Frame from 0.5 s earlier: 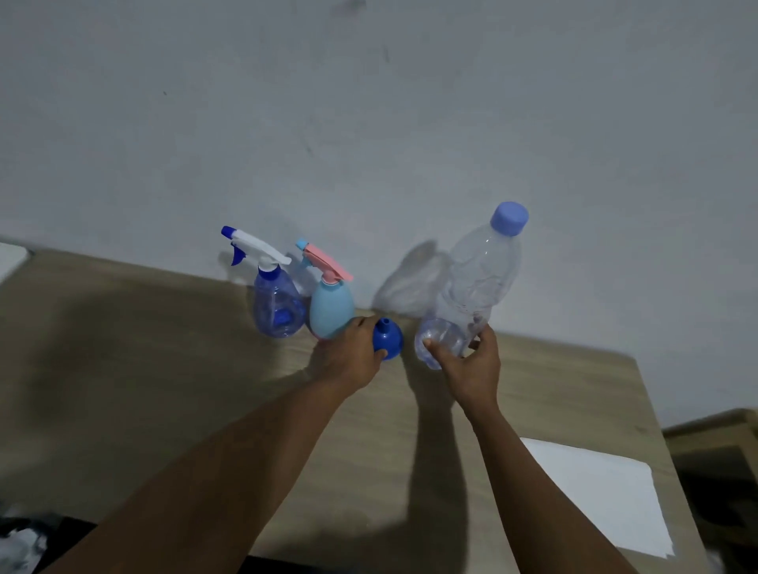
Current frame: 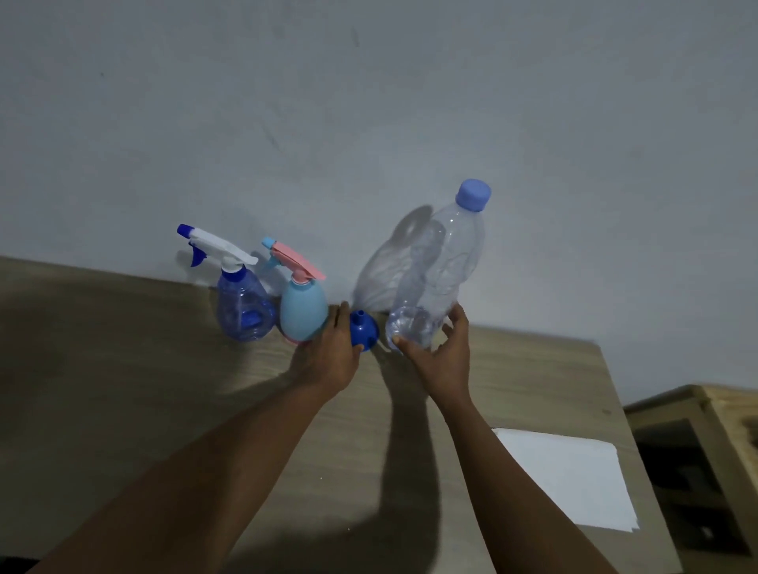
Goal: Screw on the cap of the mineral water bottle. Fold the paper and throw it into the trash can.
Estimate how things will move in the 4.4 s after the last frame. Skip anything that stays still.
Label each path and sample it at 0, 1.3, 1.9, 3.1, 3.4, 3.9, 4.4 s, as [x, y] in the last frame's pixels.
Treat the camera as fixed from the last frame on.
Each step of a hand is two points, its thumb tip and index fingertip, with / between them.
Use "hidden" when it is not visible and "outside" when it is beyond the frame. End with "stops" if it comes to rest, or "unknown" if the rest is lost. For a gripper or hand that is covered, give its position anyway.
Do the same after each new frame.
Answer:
white paper sheet: [566, 477] [587, 489] [589, 489] [641, 572] [448, 525] [237, 497] [186, 411]
left hand: [359, 345]/[343, 305] [499, 447]/[501, 447] [499, 446]/[502, 449] [529, 459]/[570, 471] [392, 452]/[410, 422] [194, 484]/[198, 453] [166, 422]/[148, 388]
right hand: [396, 336]/[447, 303] [601, 493]/[599, 458] [603, 494]/[600, 462] [549, 483]/[537, 429] [456, 472]/[462, 479] [325, 465]/[311, 456] [258, 372]/[269, 344]

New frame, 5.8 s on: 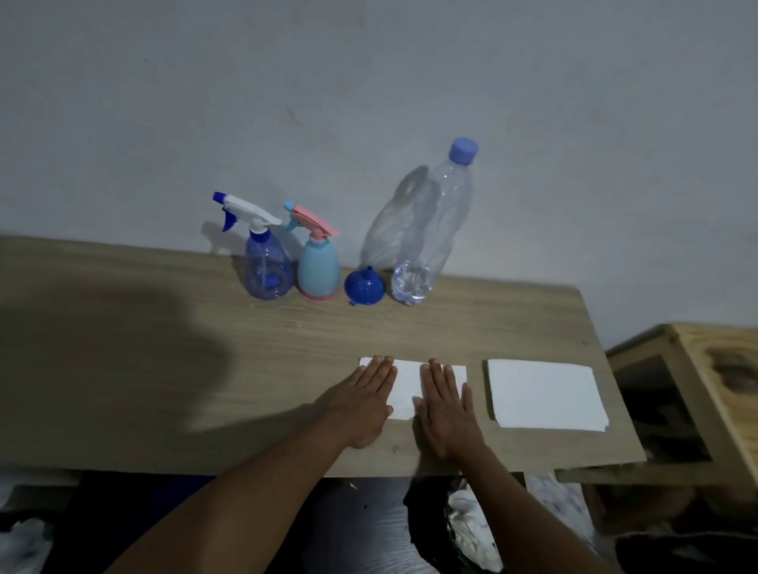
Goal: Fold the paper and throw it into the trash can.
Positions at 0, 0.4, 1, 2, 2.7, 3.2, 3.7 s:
white paper sheet: [410, 387] [414, 430] [334, 423] [237, 381] [280, 414] [466, 503] [545, 547]
left hand: [391, 399]/[392, 359] [398, 438]/[399, 396] [314, 455]/[313, 422] [197, 408]/[204, 376] [217, 431]/[239, 426] [418, 532]/[435, 534] [525, 568]/[516, 534]
right hand: [419, 395]/[427, 362] [420, 440]/[436, 406] [337, 439]/[348, 399] [273, 386]/[271, 351] [339, 406]/[332, 409] [510, 519]/[506, 511] [585, 570]/[572, 549]

